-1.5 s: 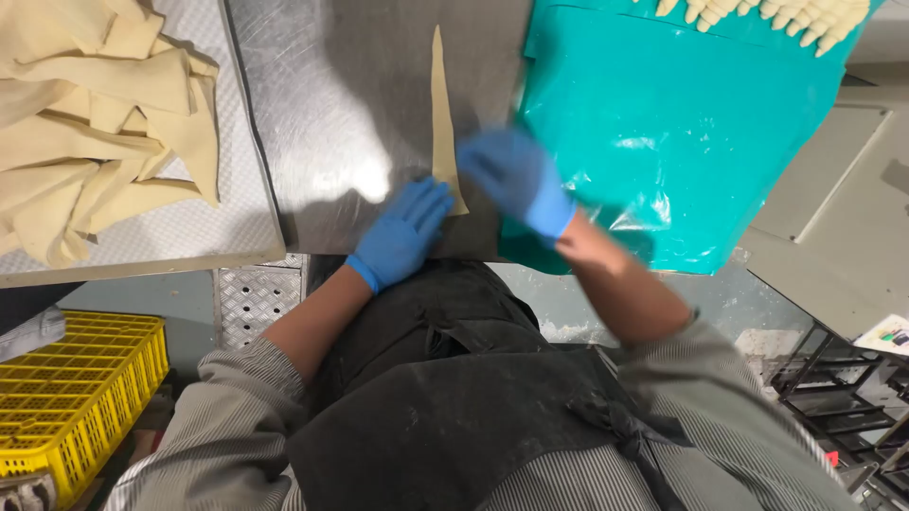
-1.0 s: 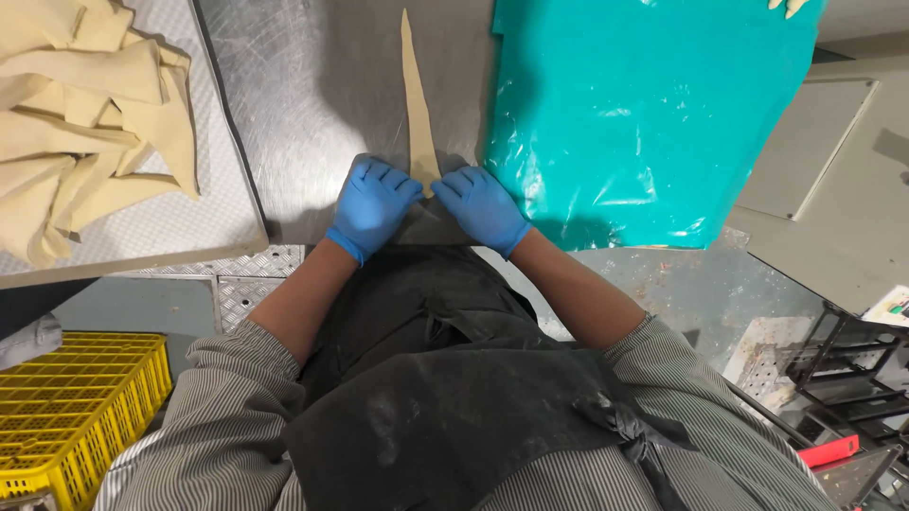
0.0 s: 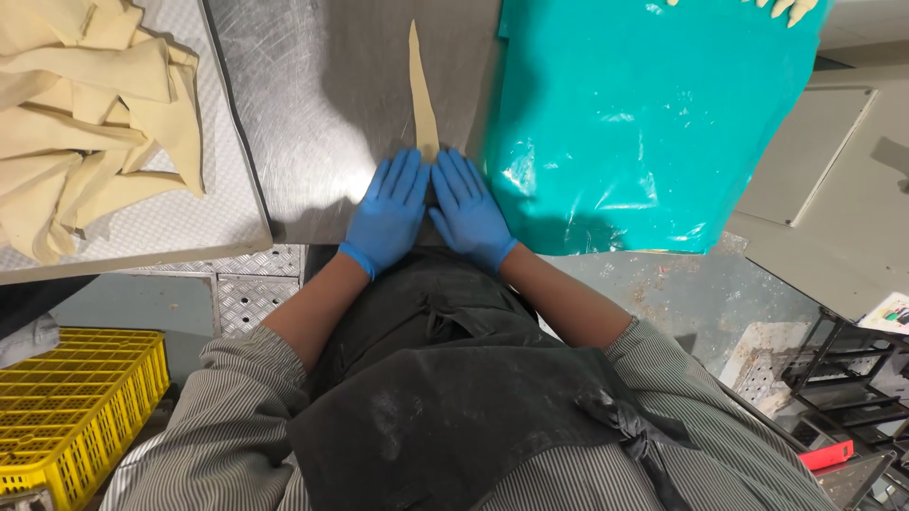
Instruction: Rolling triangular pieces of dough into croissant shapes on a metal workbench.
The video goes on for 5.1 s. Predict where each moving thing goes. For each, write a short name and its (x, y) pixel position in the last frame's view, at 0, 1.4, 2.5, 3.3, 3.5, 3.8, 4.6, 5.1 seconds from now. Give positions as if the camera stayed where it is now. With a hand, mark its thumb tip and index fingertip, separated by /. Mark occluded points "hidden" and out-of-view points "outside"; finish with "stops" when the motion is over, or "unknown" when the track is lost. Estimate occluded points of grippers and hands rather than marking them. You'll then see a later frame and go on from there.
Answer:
dough triangle / croissant: (425, 125) (582, 239) (679, 243) (683, 236) (677, 226) (690, 159) outside outside
left hand: (419, 205)/(422, 165) (452, 227)/(462, 209) (515, 230)/(526, 212) (536, 220)/(547, 204) (538, 214)/(548, 199) (497, 184)/(493, 171) (209, 107)/(142, 90) (195, 64)/(114, 22)
right hand: (433, 210)/(438, 166) (561, 229)/(535, 194) (609, 242)/(588, 195) (598, 247)/(571, 195) (599, 226)/(585, 179) (629, 169)/(619, 134) outside (648, 107)/(678, 77)

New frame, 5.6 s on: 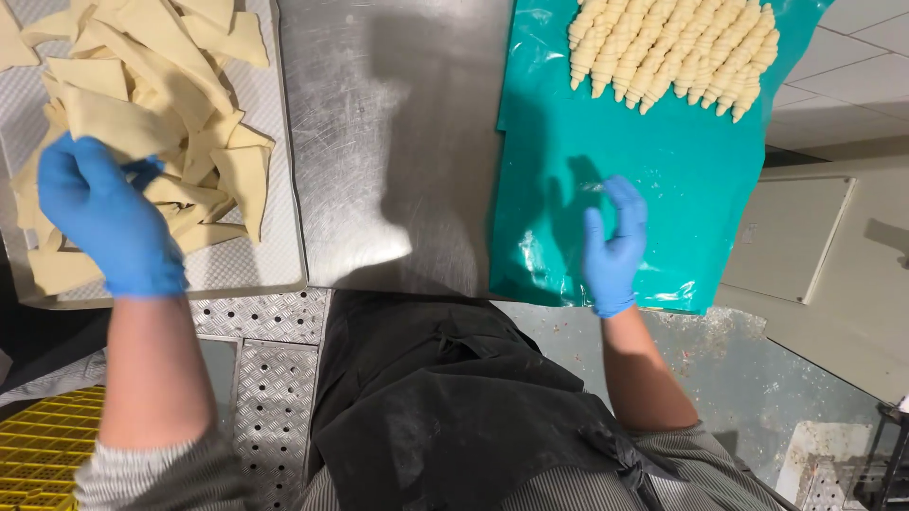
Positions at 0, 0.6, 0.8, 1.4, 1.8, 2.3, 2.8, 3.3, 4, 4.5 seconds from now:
dough triangle / croissant: (114, 125) (484, 214) (495, 225) (502, 242) (500, 235) (482, 233) (498, 215) (496, 189) (446, 217) (433, 212)
dough triangle / croissant: (125, 128) (474, 209) (482, 217) (488, 227) (483, 225) (473, 217) (455, 232) (245, 170) (223, 166) (223, 166)
left hand: (88, 137)/(113, 140) (474, 250)/(479, 226) (483, 255)/(490, 238) (490, 263)/(487, 248) (483, 251)/(483, 242) (483, 248)/(474, 241) (440, 241)/(437, 236) (307, 192)/(301, 172) (411, 240)/(410, 233) (450, 302)/(458, 256)
right hand: (590, 209)/(606, 184) (493, 253)/(498, 211) (506, 253)/(509, 211) (519, 256)/(508, 230) (516, 242)/(499, 225) (502, 241)/(490, 231) (523, 215)/(510, 201) (495, 222)/(494, 206) (452, 204)/(444, 194) (429, 199)/(429, 193)

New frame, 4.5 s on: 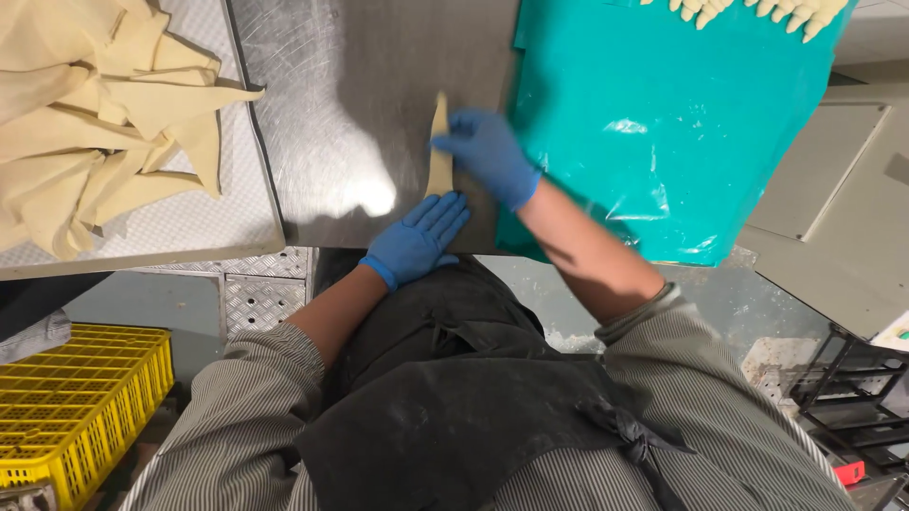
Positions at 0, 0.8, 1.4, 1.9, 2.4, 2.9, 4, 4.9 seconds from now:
dough triangle / croissant: (440, 156) (440, 130) (441, 147) (446, 139) (446, 123) (447, 108) (518, 214) (611, 262)
left hand: (457, 258)/(466, 207) (458, 253)/(469, 205) (426, 209)/(425, 207) (439, 244)/(444, 204) (433, 214)/(442, 175) (432, 196)/(435, 156) (440, 228)/(447, 203) (534, 259)/(544, 236)

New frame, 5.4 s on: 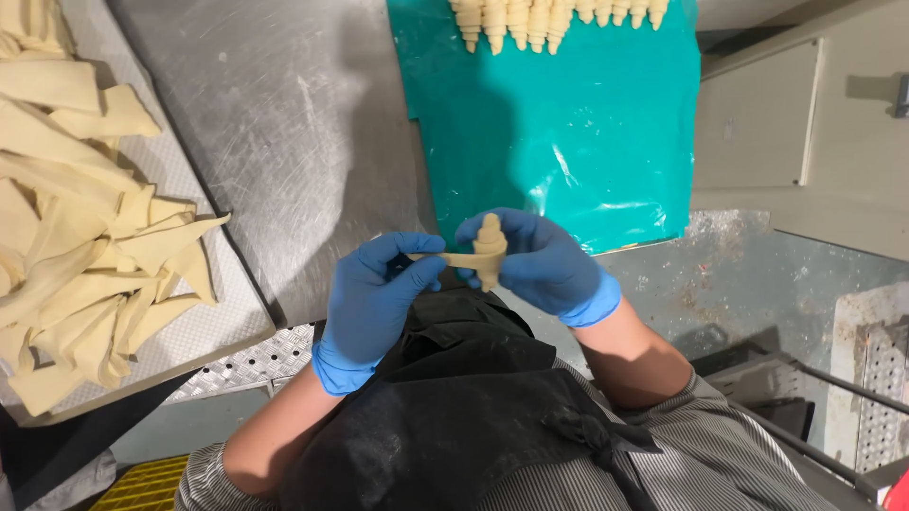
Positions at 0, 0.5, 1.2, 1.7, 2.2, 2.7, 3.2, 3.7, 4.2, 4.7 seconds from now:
dough triangle / croissant: (487, 254) (502, 251) (510, 227) (584, 22) hidden hidden hidden hidden hidden hidden
dough triangle / croissant: (163, 244) (163, 244) hidden hidden (176, 258) (215, 231) (368, 190) (382, 216) (377, 214) (373, 200)
left hand: (430, 265)/(436, 246) (454, 256)/(458, 242) (438, 255)/(430, 238) (393, 250)/(399, 233) (163, 257)/(118, 230) (216, 240)/(210, 231) (355, 219)/(344, 200) (374, 256)/(374, 248) (416, 295)/(401, 251) (413, 299)/(397, 247)
right hand: (510, 260)/(478, 229) (517, 261)/(489, 226) (533, 222)/(511, 199) (579, 27)/(598, 12) (542, 55)/(576, 23) (433, 170)/(424, 155) (379, 208)/(380, 192) (405, 254)/(385, 240) (370, 227)/(380, 215) (351, 202)/(355, 168)

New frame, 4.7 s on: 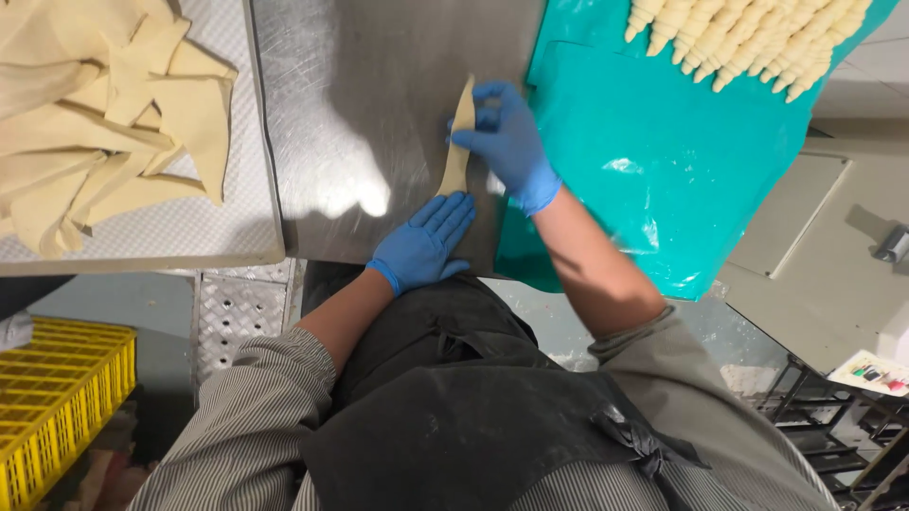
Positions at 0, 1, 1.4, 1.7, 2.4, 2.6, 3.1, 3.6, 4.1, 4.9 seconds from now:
dough triangle / croissant: (459, 145) (450, 130) (453, 138) (445, 149) (444, 147) (445, 142) (449, 122) (445, 100) (470, 197) (505, 267)
left hand: (469, 265)/(470, 205) (467, 262)/(476, 208) (432, 211)/(439, 195) (434, 211)/(437, 205) (430, 219)/(438, 195) (428, 235)/(444, 201) (433, 205)/(441, 168) (389, 212)/(369, 171) (435, 221)/(439, 186) (433, 291)/(446, 260)

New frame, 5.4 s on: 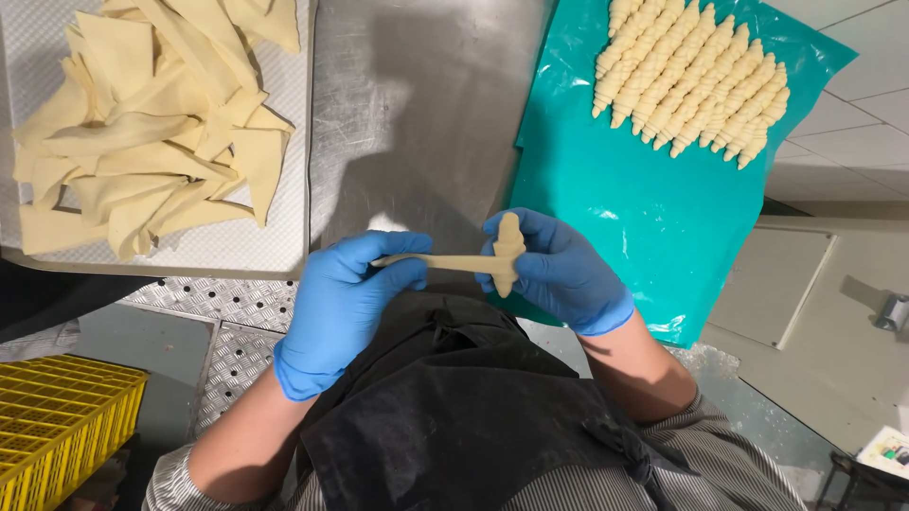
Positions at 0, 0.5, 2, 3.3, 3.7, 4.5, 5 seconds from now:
dough triangle / croissant: (501, 257) (510, 262) (557, 256) (704, 131) hidden hidden hidden
folded dough piece: hidden hidden hidden hidden hidden (272, 176) (343, 209)
left hand: (418, 271)/(430, 245) (456, 273)/(467, 251) (517, 258)/(534, 248) (266, 182)/(245, 155) (291, 158)/(297, 128) (287, 188)/(268, 178) (344, 237)/(330, 201)
right hand: (515, 268)/(483, 230) (524, 271)/(496, 237) (568, 262)/(544, 230) (689, 132)/(721, 121) (574, 163)/(589, 136) (405, 218)/(396, 191) (368, 240)/(362, 199)

